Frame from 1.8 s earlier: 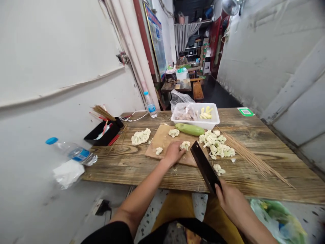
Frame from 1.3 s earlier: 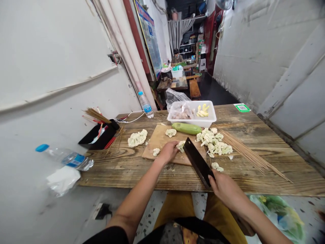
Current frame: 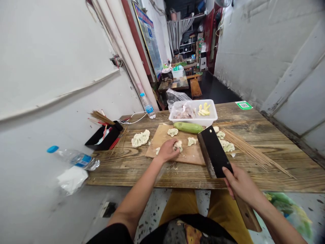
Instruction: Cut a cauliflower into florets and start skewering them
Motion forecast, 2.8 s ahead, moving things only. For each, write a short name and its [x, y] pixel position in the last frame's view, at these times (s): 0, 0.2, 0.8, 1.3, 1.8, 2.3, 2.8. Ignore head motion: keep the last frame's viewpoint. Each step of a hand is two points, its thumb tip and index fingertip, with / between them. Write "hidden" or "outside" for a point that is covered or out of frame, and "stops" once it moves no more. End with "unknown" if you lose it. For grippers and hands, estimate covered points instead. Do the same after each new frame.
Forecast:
black cleaver with wooden handle: [216, 157] [208, 162] [199, 160] [197, 160] [193, 157] [196, 160] [193, 156]
right hand: [222, 166]/[225, 174] [217, 173]/[217, 180] [208, 169]/[207, 171] [206, 168]/[205, 170] [200, 163]/[202, 170] [204, 168]/[202, 172] [200, 161]/[199, 166]

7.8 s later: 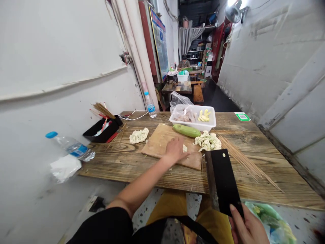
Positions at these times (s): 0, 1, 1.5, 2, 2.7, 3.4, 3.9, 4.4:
black cleaver with wooden handle: [224, 184] [196, 165] [192, 163] [191, 164] [190, 162] [196, 166] [199, 166] [202, 164]
medium cauliflower piece: [184, 148] [179, 147] [178, 148] [178, 145] [177, 144] [180, 146] [174, 144] [179, 146]
left hand: [189, 151]/[183, 141] [176, 148]/[178, 144] [176, 148]/[178, 144] [174, 147]/[178, 142] [176, 146]/[178, 142] [178, 147]/[181, 143] [178, 143]/[178, 142] [179, 151]/[178, 141]
right hand: [227, 206]/[228, 212] [204, 174]/[202, 177] [196, 170]/[196, 180] [197, 172]/[195, 175] [196, 172]/[193, 176] [200, 176]/[201, 179] [202, 176]/[202, 180] [209, 177]/[207, 181]

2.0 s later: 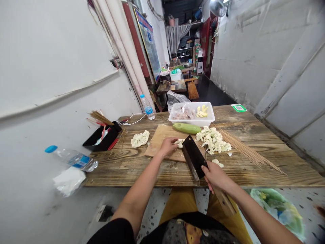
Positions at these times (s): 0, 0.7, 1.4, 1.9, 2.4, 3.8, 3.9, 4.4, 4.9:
black cleaver with wooden handle: [196, 160] [195, 158] [200, 161] [203, 161] [206, 158] [190, 159] [188, 156] [199, 160] [239, 172]
medium cauliflower piece: [180, 143] [179, 142] [183, 144] [177, 142] [181, 144] [177, 146] [177, 146] [172, 143] [187, 142]
left hand: [177, 146]/[180, 140] [179, 145]/[180, 140] [181, 145]/[183, 141] [180, 142]/[180, 140] [182, 149]/[180, 139] [175, 146]/[178, 144] [175, 147]/[178, 145] [171, 144]/[174, 138] [182, 144]/[188, 137]
right hand: [202, 167]/[201, 170] [202, 166]/[199, 171] [206, 170]/[208, 173] [208, 170]/[209, 173] [215, 170]/[213, 174] [197, 166]/[198, 172] [195, 164]/[198, 172] [207, 169]/[212, 176] [248, 191]/[253, 204]

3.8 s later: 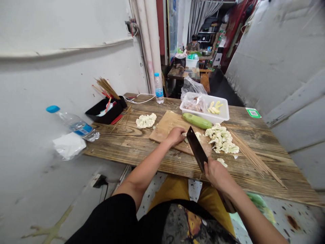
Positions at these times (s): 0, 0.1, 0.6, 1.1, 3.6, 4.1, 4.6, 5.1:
black cleaver with wooden handle: [199, 152] [198, 149] [210, 155] [250, 177] hidden hidden [227, 170] [199, 152]
medium cauliflower piece: [185, 136] [185, 136] [181, 132] [196, 134] hidden hidden hidden hidden
large cauliflower chunk: [146, 121] [146, 121] [146, 121] [146, 121] [152, 119] [150, 114] [184, 129] [180, 131]
left hand: [183, 136]/[187, 135] [183, 136]/[186, 135] [180, 133]/[183, 127] [191, 135]/[198, 130] [153, 118]/[151, 116] [148, 113]/[148, 110] [183, 125]/[184, 123] [187, 125]/[185, 122]
right hand: [206, 161]/[205, 166] [205, 159]/[206, 167] [217, 167]/[220, 174] [257, 197]/[256, 209] unknown

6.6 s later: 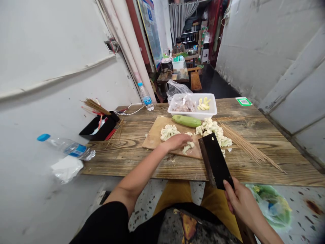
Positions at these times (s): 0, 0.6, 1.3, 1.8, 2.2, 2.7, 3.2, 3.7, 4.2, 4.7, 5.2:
black cleaver with wooden handle: [216, 164] [206, 166] [204, 163] [208, 164] [234, 161] [247, 172] [210, 168] [200, 163] [244, 154] [259, 166] [223, 169]
long-stemmed cauliflower floret: [188, 146] [186, 147] [185, 147] [181, 144] [190, 145] [198, 144] [180, 151] [180, 152] hidden hidden hidden
left hand: [186, 144]/[194, 142] [183, 147]/[184, 145] [183, 147]/[184, 147] [181, 143]/[178, 142] [186, 147]/[193, 139] [196, 135]/[197, 133] [182, 150]/[181, 146] [181, 146]/[178, 148] [196, 132]/[195, 128] [201, 144]/[206, 137] [193, 150]/[195, 145]
right hand: [223, 181]/[223, 186] [218, 180]/[217, 181] [216, 175]/[215, 180] [216, 172]/[221, 177] [241, 177]/[246, 189] [254, 192]/[257, 205] [221, 183]/[216, 188] [211, 173]/[209, 181] [245, 169]/[246, 182] [261, 184]/[263, 200] [232, 184]/[231, 191]

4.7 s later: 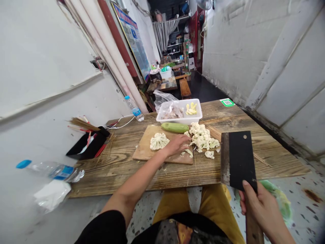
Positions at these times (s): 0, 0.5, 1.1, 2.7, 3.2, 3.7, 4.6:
black cleaver with wooden handle: [239, 163] [210, 170] [199, 168] hidden hidden [235, 183] [195, 168]
small cauliflower floret: hidden hidden hidden hidden [196, 143] [180, 150] [178, 151]
left hand: [189, 148]/[193, 140] [183, 156]/[184, 150] [182, 158]/[183, 152] [248, 177]/[261, 175] [201, 152]/[200, 141] [179, 152]/[181, 146] [175, 154]/[179, 150]
right hand: [242, 180]/[246, 196] [218, 185]/[219, 192] [209, 178]/[208, 187] unknown

